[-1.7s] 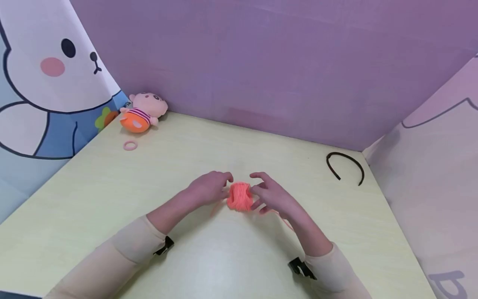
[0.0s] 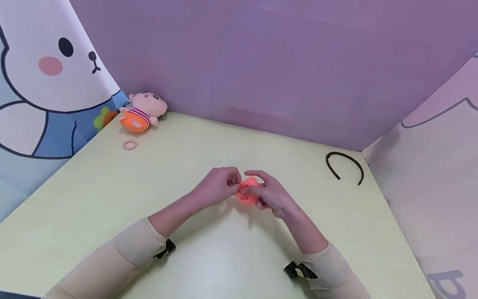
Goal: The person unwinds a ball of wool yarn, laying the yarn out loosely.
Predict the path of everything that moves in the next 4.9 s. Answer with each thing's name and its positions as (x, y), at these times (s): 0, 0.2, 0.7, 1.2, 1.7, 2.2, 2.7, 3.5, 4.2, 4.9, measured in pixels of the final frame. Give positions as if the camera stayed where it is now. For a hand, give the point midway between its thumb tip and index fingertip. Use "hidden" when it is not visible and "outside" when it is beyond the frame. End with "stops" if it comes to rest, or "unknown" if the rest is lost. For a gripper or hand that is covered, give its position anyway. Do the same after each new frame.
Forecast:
coral pink ball of yarn: (249, 191) (249, 190) (249, 185) (254, 181) (254, 181) (251, 182) (247, 184) (248, 184) stops
left hand: (238, 187) (236, 182) (235, 173) (228, 168) (207, 158) (225, 179) (232, 191) (222, 153) (214, 164) (242, 189)
right hand: (244, 182) (245, 181) (251, 170) (257, 169) (258, 168) (253, 170) (248, 172) (249, 173) (255, 169) (251, 171)

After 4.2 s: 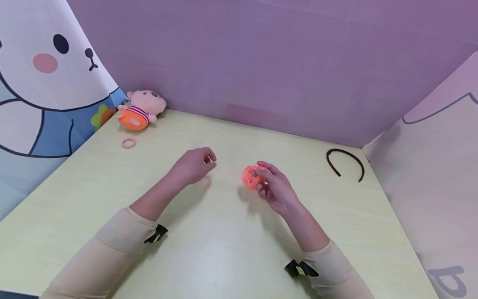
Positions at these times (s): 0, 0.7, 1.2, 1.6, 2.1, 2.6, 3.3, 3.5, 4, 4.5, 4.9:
left hand: (214, 162) (242, 187) (235, 186) (224, 178) (211, 162) (202, 147) (189, 139) (189, 157) (242, 181) (245, 191) (244, 190)

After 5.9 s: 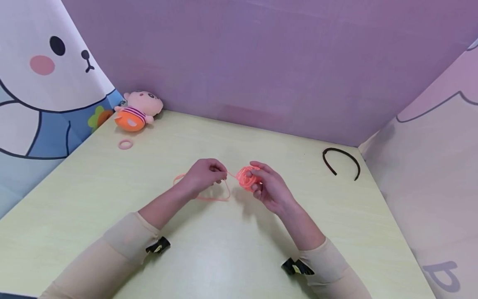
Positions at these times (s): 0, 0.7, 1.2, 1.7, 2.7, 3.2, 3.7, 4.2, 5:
coral pink ball of yarn: (248, 178) (249, 178) (252, 177) (254, 176) (240, 184) (247, 181) (255, 176) (256, 176) (244, 181)
left hand: (225, 175) (207, 152) (199, 145) (189, 141) (229, 182) (220, 168) (217, 163) (204, 153) (233, 174)
right hand: (249, 167) (249, 168) (252, 166) (254, 165) (239, 176) (245, 171) (254, 166) (257, 165) (243, 172)

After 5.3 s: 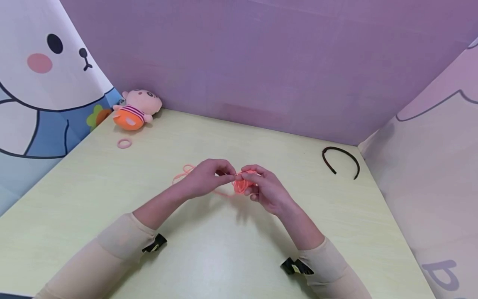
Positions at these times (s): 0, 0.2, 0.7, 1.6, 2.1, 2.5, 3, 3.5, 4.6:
left hand: (234, 179) (229, 172) (211, 156) (184, 136) (193, 142) (227, 178) (226, 180) (220, 166) (193, 142)
right hand: (240, 173) (241, 173) (247, 169) (249, 166) (248, 166) (246, 167) (245, 167) (247, 167) (250, 165)

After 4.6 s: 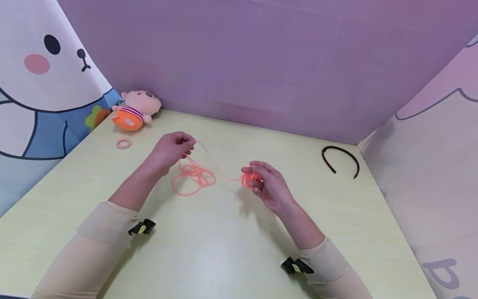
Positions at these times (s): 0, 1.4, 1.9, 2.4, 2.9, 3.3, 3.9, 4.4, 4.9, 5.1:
left hand: (193, 143) (226, 172) (216, 159) (203, 147) (190, 137) (213, 156) (233, 185) (219, 165) (212, 157) (208, 155)

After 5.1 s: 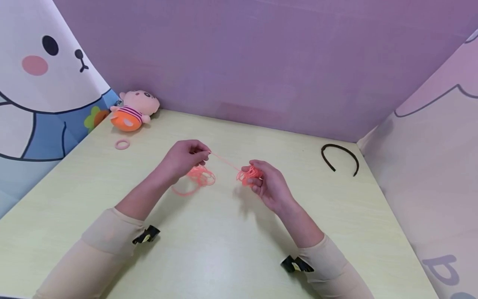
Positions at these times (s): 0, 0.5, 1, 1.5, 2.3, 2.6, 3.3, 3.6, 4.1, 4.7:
left hand: (207, 154) (193, 147) (220, 174) (231, 193) (210, 157) (206, 147) (191, 136) (185, 134) (230, 178) (238, 196)

